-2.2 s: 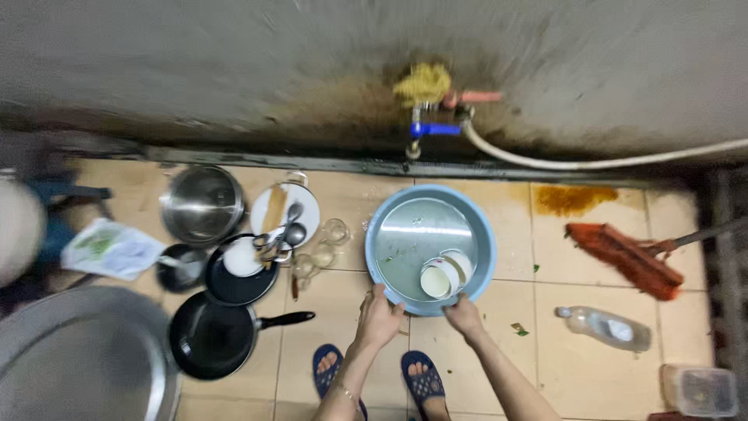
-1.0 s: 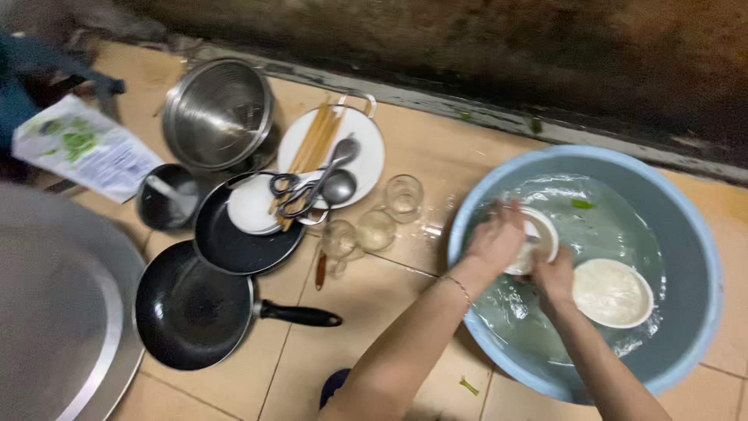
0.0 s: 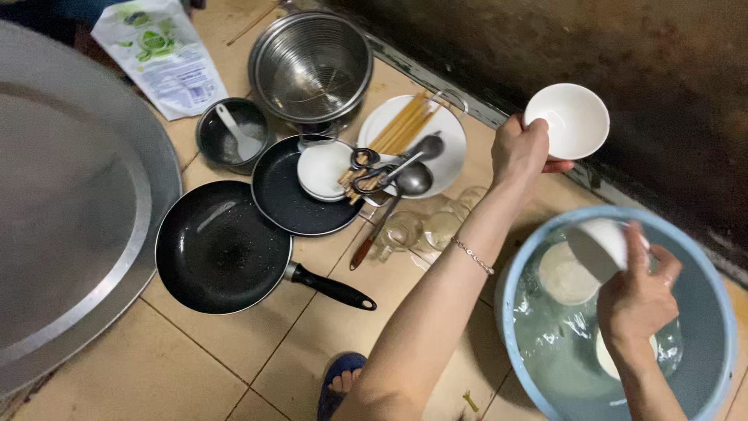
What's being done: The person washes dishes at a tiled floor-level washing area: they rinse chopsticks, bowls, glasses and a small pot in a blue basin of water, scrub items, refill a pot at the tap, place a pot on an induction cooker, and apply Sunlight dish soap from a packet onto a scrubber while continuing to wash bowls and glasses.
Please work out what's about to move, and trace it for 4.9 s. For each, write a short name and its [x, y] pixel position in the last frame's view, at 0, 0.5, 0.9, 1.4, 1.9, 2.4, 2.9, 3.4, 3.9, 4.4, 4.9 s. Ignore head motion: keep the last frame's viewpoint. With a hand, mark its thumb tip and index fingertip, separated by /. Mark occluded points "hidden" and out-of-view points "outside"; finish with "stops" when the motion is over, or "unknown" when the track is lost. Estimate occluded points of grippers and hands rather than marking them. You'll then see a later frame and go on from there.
white bowl: [567, 120] [544, 72] [524, 83] [522, 93] [401, 149] [367, 157] [364, 152] [369, 159] [375, 164] stops
white bowl: [605, 247] [375, 191] [354, 179] [371, 176] [357, 183] [377, 177] stops
white bowl: [569, 272] [569, 272] [569, 272] [569, 272] [569, 272] [569, 272] [569, 272] [569, 272] [569, 272] [569, 272] [566, 320]
bunch of wooden chopsticks: [394, 138] [394, 138] [394, 138] [394, 138] [394, 138] [394, 138] [442, 135] [440, 125] [460, 120] [475, 150] [475, 150]
left hand: [541, 123]/[549, 120] [521, 68]/[520, 74] [505, 78]/[505, 87] [507, 89]/[500, 96] [399, 144]/[373, 131] [356, 156]/[330, 148] [347, 154]/[332, 147] [357, 162]/[327, 136] [419, 142]/[417, 120] [538, 179]/[541, 180] [553, 257]/[578, 242]
right hand: [632, 269]/[635, 226] [412, 213]/[396, 214] [369, 199]/[354, 199] [380, 199]/[364, 203] [385, 200]/[367, 208] [393, 193]/[397, 206] [398, 165]/[414, 136] [403, 163]/[416, 134] [420, 166]/[426, 130] [600, 269]/[613, 242] [549, 331]/[546, 330]

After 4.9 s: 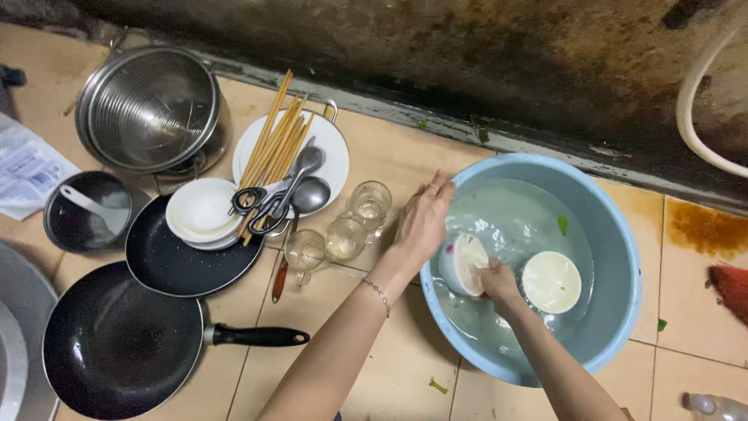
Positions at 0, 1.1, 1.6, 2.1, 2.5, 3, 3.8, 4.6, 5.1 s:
white bowl: [465, 264] [428, 321] stops
crumpled white scrap: hidden hidden [459, 226] [485, 242] [603, 260] outside hidden hidden hidden
left hand: [431, 210]/[448, 185] [429, 217]/[437, 210] [453, 233]/[455, 213] [465, 247]/[482, 231] [596, 266]/[605, 243] outside outside outside outside
right hand: [473, 267]/[473, 266] [437, 261]/[439, 253] [476, 217]/[462, 218] [478, 246]/[475, 234] [582, 263]/[583, 252] outside outside outside outside

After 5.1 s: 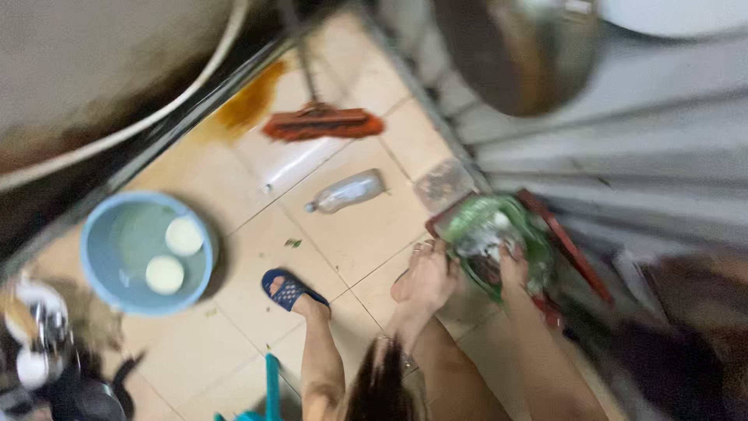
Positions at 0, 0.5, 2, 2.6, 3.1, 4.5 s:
white bowl: [165, 275] [165, 275] [165, 275] [165, 275] [165, 275] [254, 269]
white bowl: [183, 235] [183, 235] [183, 235] [183, 235] [183, 235] [280, 222]
left hand: [455, 261]/[444, 244] [320, 305]/[308, 296] [191, 372]/[172, 368] [204, 336]/[190, 334] [201, 328]/[189, 324] [211, 272]/[209, 260]
right hand: [502, 247]/[511, 246] [332, 231]/[328, 227] [162, 352]/[158, 348] [181, 323]/[180, 317] [196, 317]/[194, 314] [275, 239]/[284, 230]

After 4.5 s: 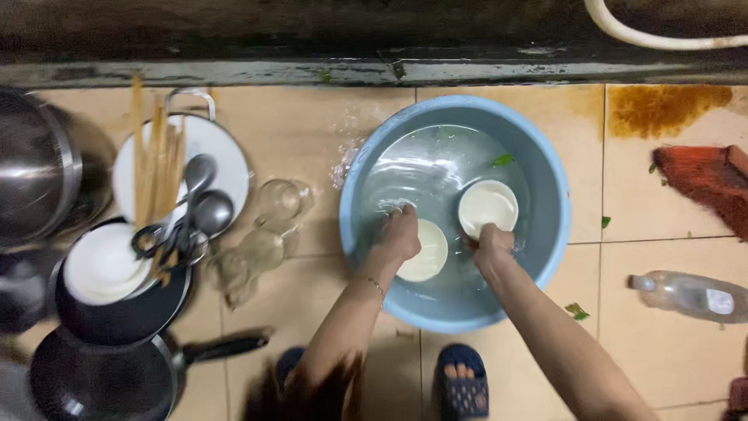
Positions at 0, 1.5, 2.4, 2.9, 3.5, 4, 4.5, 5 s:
white bowl: [421, 250] [272, 73] [216, 75] [197, 79] [188, 103] stops
white bowl: [489, 209] [268, 87] [196, 54] [166, 55] [144, 73] stops
green vegetable scraps: [397, 69] [397, 69] [397, 69] [397, 69] [397, 69] [358, 51] [289, 47] [298, 50]
left hand: [410, 236]/[407, 218] [293, 34]/[296, 58] [208, 39]/[167, 25] [222, 52]/[181, 29] [288, 115]/[252, 64] [290, 110]/[247, 65] [295, 115]/[249, 72] [282, 110]/[253, 64]
right hand: [483, 229]/[489, 222] [359, 109]/[367, 89] [273, 104]/[268, 100] [240, 91]/[243, 91] [339, 19]/[327, 8] [333, 58]/[336, 31] [272, 35]/[258, 26] [286, 45]/[280, 41]

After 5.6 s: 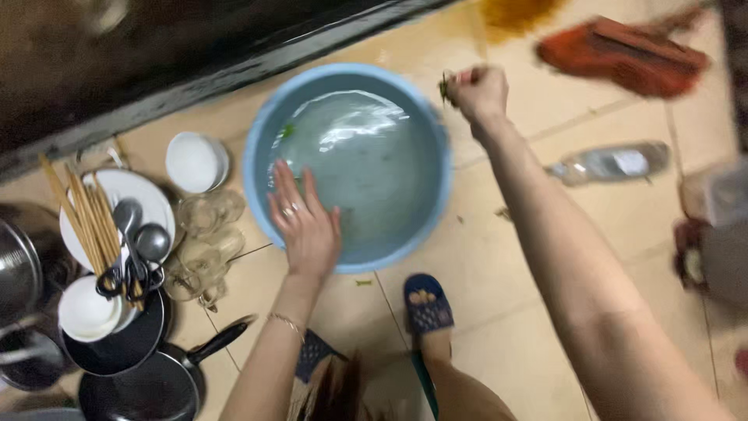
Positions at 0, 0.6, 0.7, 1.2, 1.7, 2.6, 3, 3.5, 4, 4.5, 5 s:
green vegetable scraps: [448, 89] outside outside outside outside hidden hidden hidden hidden hidden hidden
clear plastic bottle: [610, 164] [610, 164] [610, 164] [610, 164] [610, 164] [610, 164] [616, 155] [662, 141] [745, 91] outside hidden
left hand: [338, 209]/[299, 173] outside outside outside outside outside [637, 182]/[608, 160] [643, 189]/[613, 167] [700, 161]/[669, 137] [701, 144]/[659, 126] [577, 252]/[539, 253]
right hand: [449, 78]/[453, 91] outside outside outside [744, 309]/[741, 304] outside [595, 160]/[596, 139] [656, 150]/[671, 127] [739, 106]/outside [694, 131]/[696, 129] [559, 174]/[543, 178]

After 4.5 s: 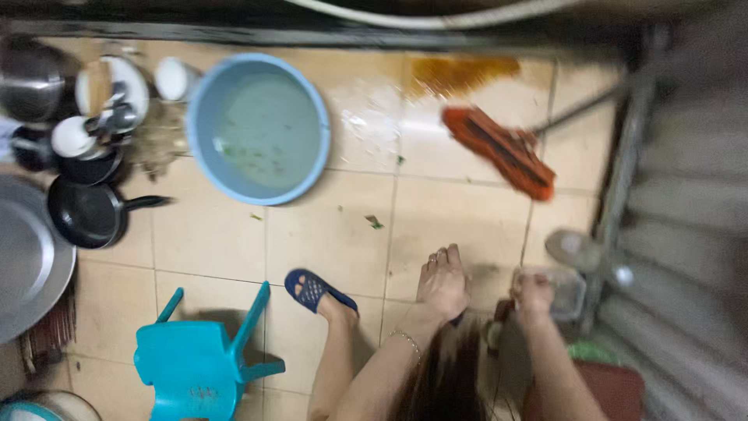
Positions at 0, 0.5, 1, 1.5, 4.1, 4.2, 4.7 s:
white bowl: [175, 78] [175, 78] [175, 78] [175, 78] [207, 132] [206, 136] [189, 157]
left hand: [464, 278]/[450, 248] [325, 315]/[301, 302] [266, 331]/[247, 324] [216, 246]/[231, 257] [193, 124]/[211, 122] [191, 125]/[206, 125] [184, 142]/[196, 143]
right hand: [521, 270]/[530, 270] [365, 247]/[357, 244] [272, 303]/[268, 309] [255, 234]/[253, 240] [211, 70]/[229, 59] [210, 113]/[229, 111] [225, 167]/[184, 151]

